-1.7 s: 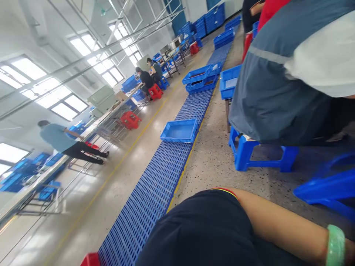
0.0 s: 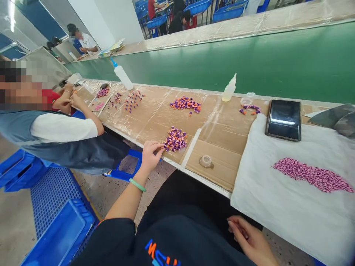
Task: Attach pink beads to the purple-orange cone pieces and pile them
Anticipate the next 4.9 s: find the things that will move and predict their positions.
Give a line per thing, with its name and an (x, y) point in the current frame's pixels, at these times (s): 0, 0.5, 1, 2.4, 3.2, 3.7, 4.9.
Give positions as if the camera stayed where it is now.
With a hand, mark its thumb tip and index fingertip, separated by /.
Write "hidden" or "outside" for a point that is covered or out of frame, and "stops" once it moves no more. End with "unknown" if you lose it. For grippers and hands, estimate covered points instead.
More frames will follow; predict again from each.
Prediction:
purple-orange cone piece: hidden hidden hidden hidden (201, 191) (208, 188) (243, 186)
left hand: (164, 148)/(165, 148) (179, 118)/(178, 116) (195, 112)/(192, 109) (188, 122)/(186, 122) (201, 188)/(198, 190) (213, 183)/(206, 189) (245, 183)/(249, 188)
right hand: (229, 222)/(226, 225) (224, 210)/(223, 218) (229, 216)/(226, 222) (226, 219)/(223, 224) (278, 164)/(274, 166) (273, 162)/(271, 167) (253, 180)/(252, 186)

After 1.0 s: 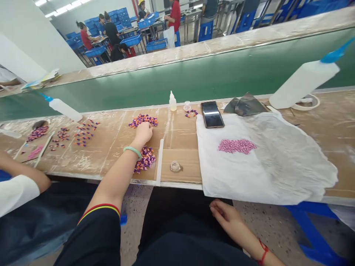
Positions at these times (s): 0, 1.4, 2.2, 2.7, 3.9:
purple-orange cone piece: hidden hidden (178, 200) (182, 194) (200, 180)
left hand: (154, 127)/(152, 125) (151, 138)/(149, 139) (176, 197)/(175, 200) (183, 187)/(181, 195) (201, 176)/(203, 179)
right hand: (211, 208)/(212, 214) (209, 212)/(209, 218) (220, 148)/(219, 150) (217, 148)/(218, 153) (203, 172)/(205, 176)

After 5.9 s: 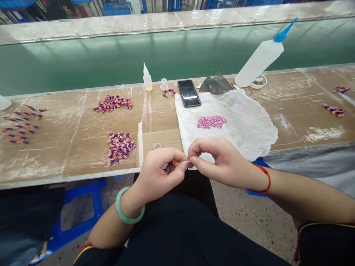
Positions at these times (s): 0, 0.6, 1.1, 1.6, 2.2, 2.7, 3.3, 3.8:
purple-orange cone piece: (175, 163) (167, 160) (149, 162) (147, 161) (143, 156) (151, 161) (154, 162) (155, 161)
small pink bead: (189, 161) (181, 154) hidden hidden (151, 151) (155, 160) (158, 162) hidden
left hand: (184, 162)/(185, 172) (169, 156)/(168, 159) (153, 163)/(152, 162) (151, 162)/(151, 162) (146, 160)/(142, 156) (153, 167)/(148, 161) (155, 166)/(153, 162) (155, 165)/(152, 162)
right hand: (193, 159)/(194, 166) (185, 154)/(186, 160) (165, 145)/(169, 148) (160, 146)/(165, 147) (149, 153)/(156, 154) (156, 162)/(161, 163) (162, 162)/(163, 167) (163, 161)/(163, 167)

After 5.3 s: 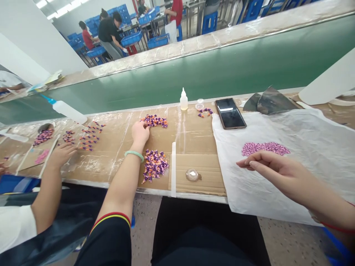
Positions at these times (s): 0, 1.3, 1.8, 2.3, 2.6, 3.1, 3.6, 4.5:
purple-orange cone piece: hidden (170, 161) (189, 183) (196, 188) (198, 192) (222, 208) hidden hidden
left hand: (148, 127)/(149, 128) (177, 165)/(174, 165) (196, 188)/(193, 186) (201, 192)/(198, 191) (203, 196)/(200, 195) (222, 207)/(222, 211) (248, 202)/(247, 210) (251, 219)/(252, 226)
right hand: (247, 161)/(244, 167) (258, 155)/(261, 159) (264, 155)/(264, 151) (263, 158)/(265, 157) (263, 167)/(264, 170) (258, 168)/(259, 173) (253, 197)/(258, 209) (252, 217)/(265, 232)

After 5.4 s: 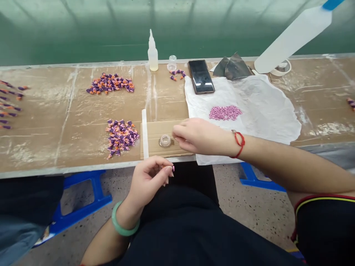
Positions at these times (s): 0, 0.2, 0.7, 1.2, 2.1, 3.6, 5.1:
purple-orange cone piece: (172, 168) (167, 167) (158, 161) (156, 161) (165, 162) (123, 90) (138, 93)
small pink bead: (172, 135) (171, 138) (168, 146) (162, 158) (169, 162) hidden hidden
left hand: (176, 166)/(172, 170) (169, 165)/(166, 168) (161, 161)/(159, 163) (157, 166)/(154, 162) (167, 168)/(163, 164) (124, 94)/(127, 96) (156, 129)/(158, 129)
right hand: (177, 138)/(182, 142) (171, 137)/(175, 139) (170, 138)/(174, 141) (161, 159)/(170, 162) (173, 160)/(180, 169) (208, 124)/(205, 130) (225, 124)/(225, 127)

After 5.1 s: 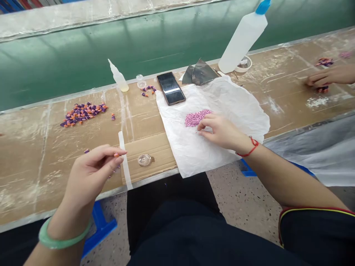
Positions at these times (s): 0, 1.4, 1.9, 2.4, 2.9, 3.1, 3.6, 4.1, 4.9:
purple-orange cone piece: (117, 156) (165, 173) (177, 176) (171, 176) (167, 188) (164, 191) (135, 189) (130, 185) (123, 192)
small pink bead: hidden hidden hidden (172, 167) (172, 176) (170, 178) hidden hidden (131, 188)
left hand: (125, 157)/(126, 157) (178, 172)/(179, 161) (175, 166)/(176, 167) (169, 169)/(171, 177) (172, 178)/(169, 186) (170, 179)/(166, 186) (140, 188)/(138, 188) (134, 186)/(134, 184) (125, 198)/(121, 193)
right hand: (200, 131)/(201, 134) (177, 158)/(181, 163) (179, 164)/(180, 169) (175, 166)/(173, 169) (176, 175)/(178, 182) (173, 176)/(175, 183) (147, 160)/(153, 160) (145, 160)/(151, 160) (131, 189)/(137, 194)

